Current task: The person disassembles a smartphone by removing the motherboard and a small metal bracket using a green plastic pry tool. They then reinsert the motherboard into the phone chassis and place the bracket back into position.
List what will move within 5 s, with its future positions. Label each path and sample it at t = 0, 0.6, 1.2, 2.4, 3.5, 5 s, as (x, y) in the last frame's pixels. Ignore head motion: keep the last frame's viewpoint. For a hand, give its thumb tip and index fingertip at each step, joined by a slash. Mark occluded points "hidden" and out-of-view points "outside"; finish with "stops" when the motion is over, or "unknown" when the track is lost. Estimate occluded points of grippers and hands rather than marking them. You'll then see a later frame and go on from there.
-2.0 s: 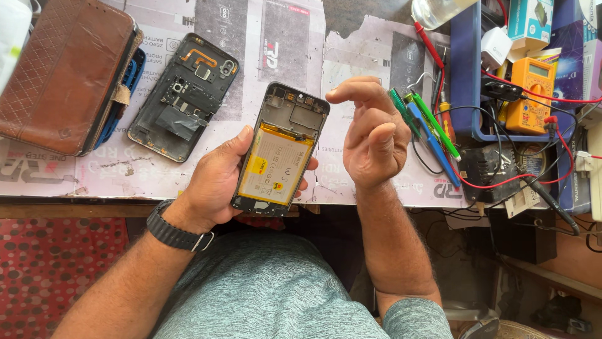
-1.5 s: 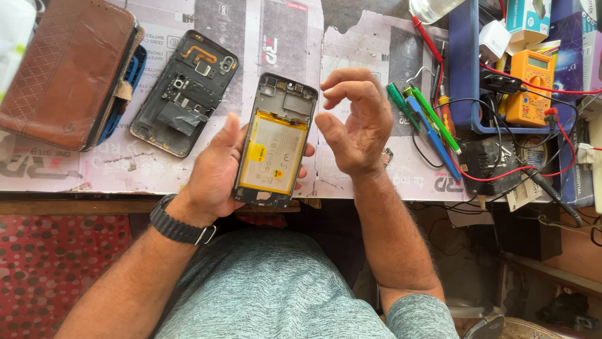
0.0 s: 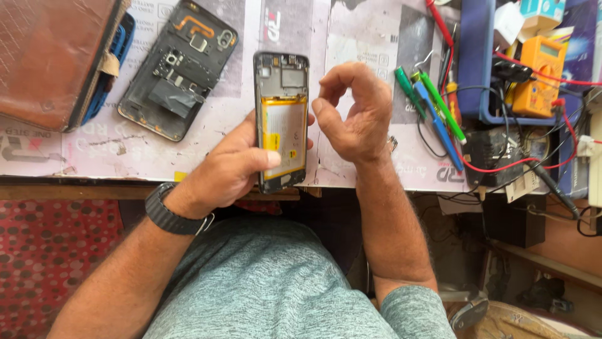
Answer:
left hand: (274, 155)/(299, 107) (292, 166)/(304, 103) (299, 174)/(301, 89) (289, 160)/(301, 107) (280, 161)/(299, 106) (274, 162)/(299, 106)
right hand: (321, 100)/(324, 85) (303, 102)/(309, 90) (311, 98)/(312, 93) (313, 93)/(312, 97) (317, 99)/(316, 103) (315, 100)/(315, 103)

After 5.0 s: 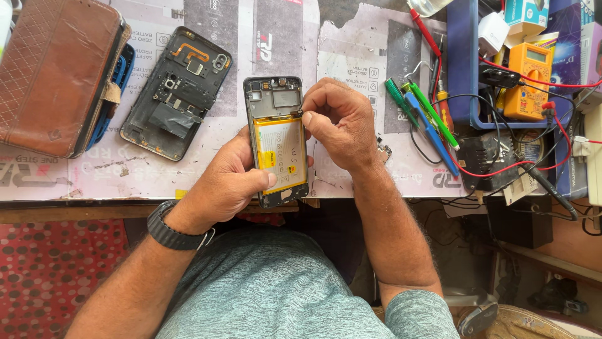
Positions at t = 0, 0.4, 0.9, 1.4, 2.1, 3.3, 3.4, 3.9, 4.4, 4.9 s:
open smartphone chassis with yellow-edged battery: (277, 141) (276, 140) (271, 133) (259, 133) (268, 134) (277, 135) stops
left hand: (270, 178)/(291, 123) (269, 178)/(290, 123) (270, 171)/(279, 119) (232, 129)/(279, 116) (232, 121)/(292, 116) (237, 108)/(303, 110) (240, 106)/(304, 108) (241, 101)/(304, 107) (238, 99)/(299, 104) (237, 94)/(298, 100)
right hand: (307, 117)/(307, 119) (308, 118)/(306, 118) (281, 133)/(307, 120) (292, 156)/(303, 152) (287, 160)/(303, 155) (304, 148)/(310, 149) (306, 145)/(312, 150) (307, 145)/(314, 152) (305, 143)/(312, 155) (307, 144)/(317, 155)

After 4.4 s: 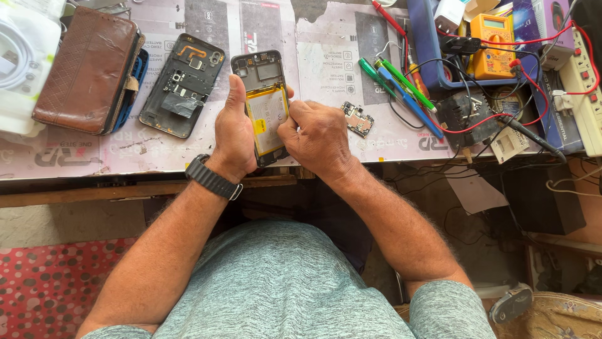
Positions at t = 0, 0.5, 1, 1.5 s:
open smartphone chassis with yellow-edged battery: (262, 108) (264, 108) (285, 102) (274, 91)
left hand: (227, 78)/(280, 83) (227, 77)/(279, 81) (280, 105)/(289, 87) (278, 99)/(282, 77)
right hand: (289, 117)/(296, 127) (290, 116)/(300, 125) (310, 116)/(310, 127) (393, 113)/(399, 105)

